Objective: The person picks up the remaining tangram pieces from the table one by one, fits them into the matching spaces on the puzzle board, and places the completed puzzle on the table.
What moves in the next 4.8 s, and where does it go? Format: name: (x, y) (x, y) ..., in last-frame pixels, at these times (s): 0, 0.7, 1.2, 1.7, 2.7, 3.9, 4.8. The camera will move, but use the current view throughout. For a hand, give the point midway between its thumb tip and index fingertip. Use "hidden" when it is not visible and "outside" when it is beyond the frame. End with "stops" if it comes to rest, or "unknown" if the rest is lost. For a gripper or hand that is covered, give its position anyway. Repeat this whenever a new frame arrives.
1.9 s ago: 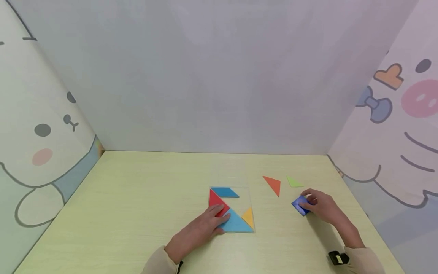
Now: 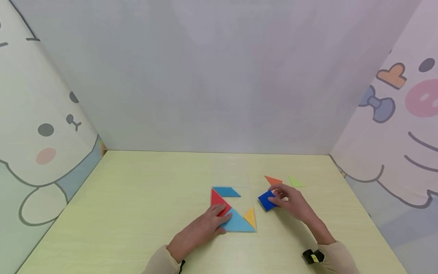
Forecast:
dark blue square tangram piece: (268, 201) (255, 201) (246, 203) (243, 204) stops
right hand: (272, 198) (258, 198) (249, 199) (244, 202) (244, 204) (245, 208) (257, 199)

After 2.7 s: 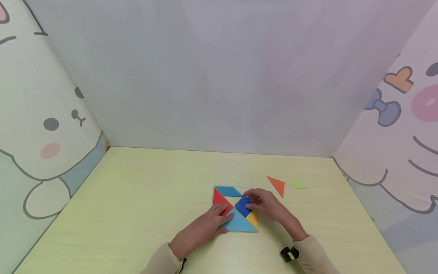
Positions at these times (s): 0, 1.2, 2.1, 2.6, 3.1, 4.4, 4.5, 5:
right hand: (246, 204) (247, 207) (259, 199) (271, 194) (281, 190) (301, 187) stops

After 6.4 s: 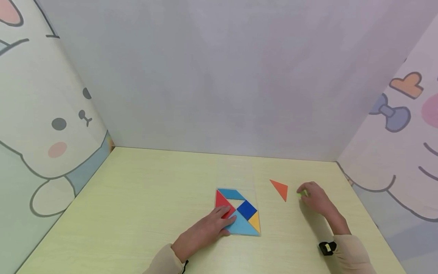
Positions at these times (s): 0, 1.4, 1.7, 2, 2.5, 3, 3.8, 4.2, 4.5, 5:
small light green triangle tangram piece: (305, 193) (302, 192) (303, 192) (303, 194) (304, 196) (302, 194) (288, 196) (282, 196) (279, 196) (274, 197)
right hand: (303, 197) (306, 195) (305, 195) (306, 197) (305, 195) (302, 192) (291, 192) (286, 192) (283, 194) (278, 193)

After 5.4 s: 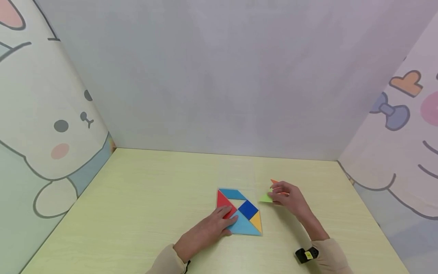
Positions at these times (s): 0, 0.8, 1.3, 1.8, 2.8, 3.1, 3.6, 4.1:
small light green triangle tangram piece: (268, 197) (255, 197) (246, 199) (242, 199) (237, 200) stops
right hand: (272, 194) (261, 194) (252, 195) (246, 198) (242, 200) stops

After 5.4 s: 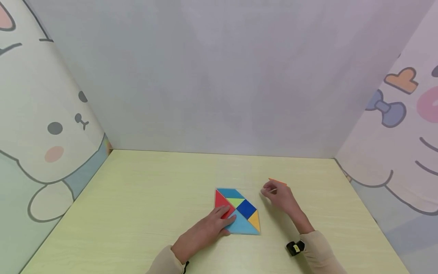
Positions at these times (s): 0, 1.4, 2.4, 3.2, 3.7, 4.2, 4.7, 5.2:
orange triangle tangram piece: (279, 182) (279, 185) (280, 186) (280, 188) (273, 188) (267, 189) (260, 190) (256, 191)
right hand: (265, 193) (283, 188) (283, 189) (283, 188) (276, 188) (269, 189) (263, 190) (259, 192)

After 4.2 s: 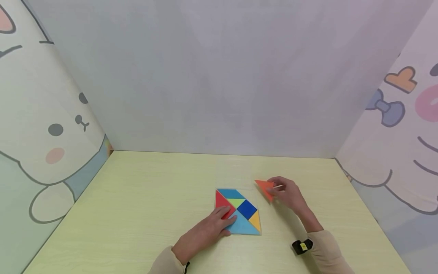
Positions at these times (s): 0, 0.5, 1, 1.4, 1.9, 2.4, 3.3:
orange triangle tangram piece: (267, 189) (260, 190) (256, 192) (253, 193) (250, 194) stops
right hand: (270, 189) (264, 190) (259, 192) (255, 193) (253, 195) (252, 196) (252, 199)

